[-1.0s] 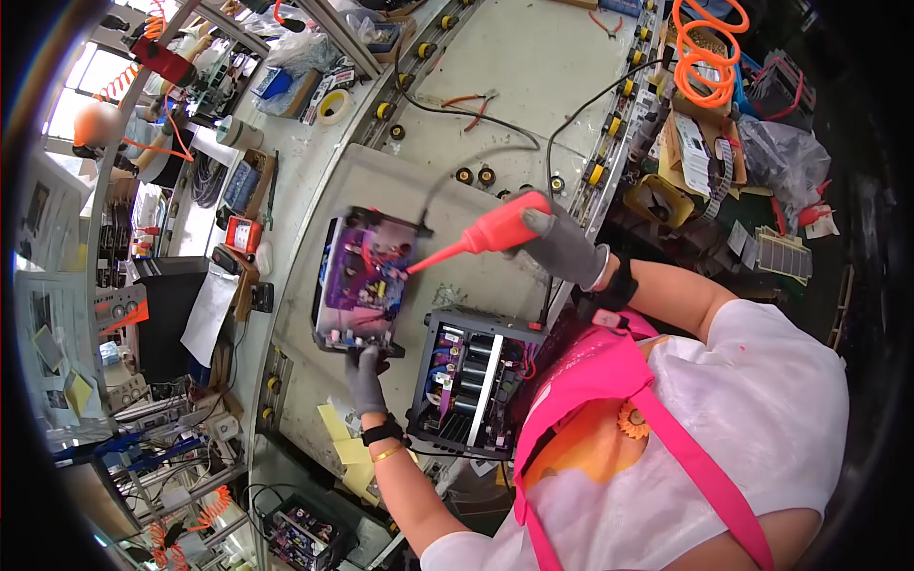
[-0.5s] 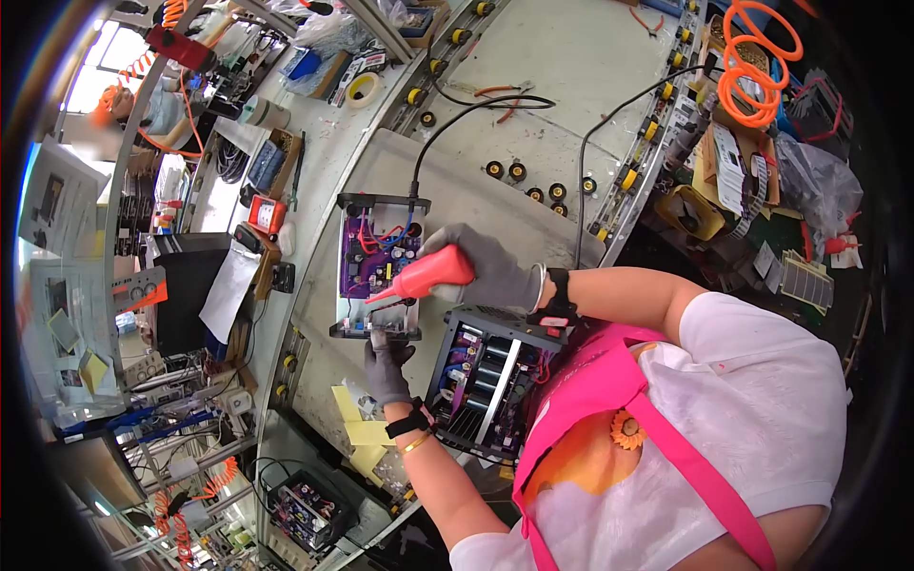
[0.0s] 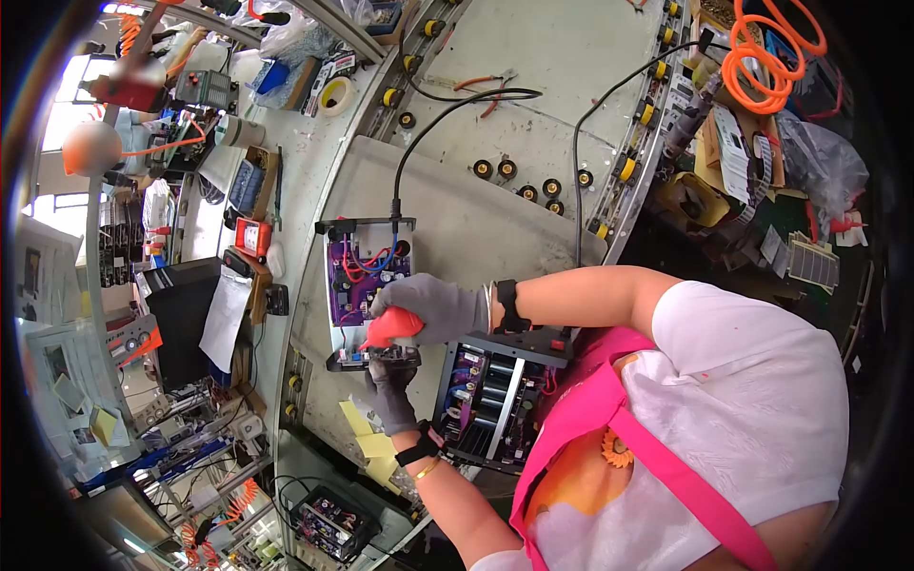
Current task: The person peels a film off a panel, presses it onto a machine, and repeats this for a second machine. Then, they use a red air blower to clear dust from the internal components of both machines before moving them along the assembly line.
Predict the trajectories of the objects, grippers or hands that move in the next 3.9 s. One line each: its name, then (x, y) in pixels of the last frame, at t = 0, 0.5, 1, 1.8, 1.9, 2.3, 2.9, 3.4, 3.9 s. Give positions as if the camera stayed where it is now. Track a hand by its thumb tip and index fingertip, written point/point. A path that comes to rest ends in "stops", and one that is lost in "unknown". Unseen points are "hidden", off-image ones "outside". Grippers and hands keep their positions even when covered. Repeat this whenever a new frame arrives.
red squeeze bottle with nozzle: (393, 327) (386, 330) (403, 272) (404, 327) (403, 331) (405, 339) (389, 311) (715, 224) (766, 228)
left hand: (370, 364)/(377, 350) (389, 363)/(390, 354) (404, 361)/(404, 354) (385, 363)/(390, 361) (385, 363)/(390, 362) (379, 364)/(387, 360) (386, 363)/(390, 359) (369, 350)/(379, 342) (345, 371)/(355, 356)
right hand: (395, 339)/(380, 312) (385, 341)/(375, 317) (413, 288)/(397, 248) (413, 341)/(393, 309) (411, 344)/(391, 312) (415, 348)/(393, 320) (393, 324)/(376, 297) (725, 213)/(729, 186) (791, 211)/(783, 221)

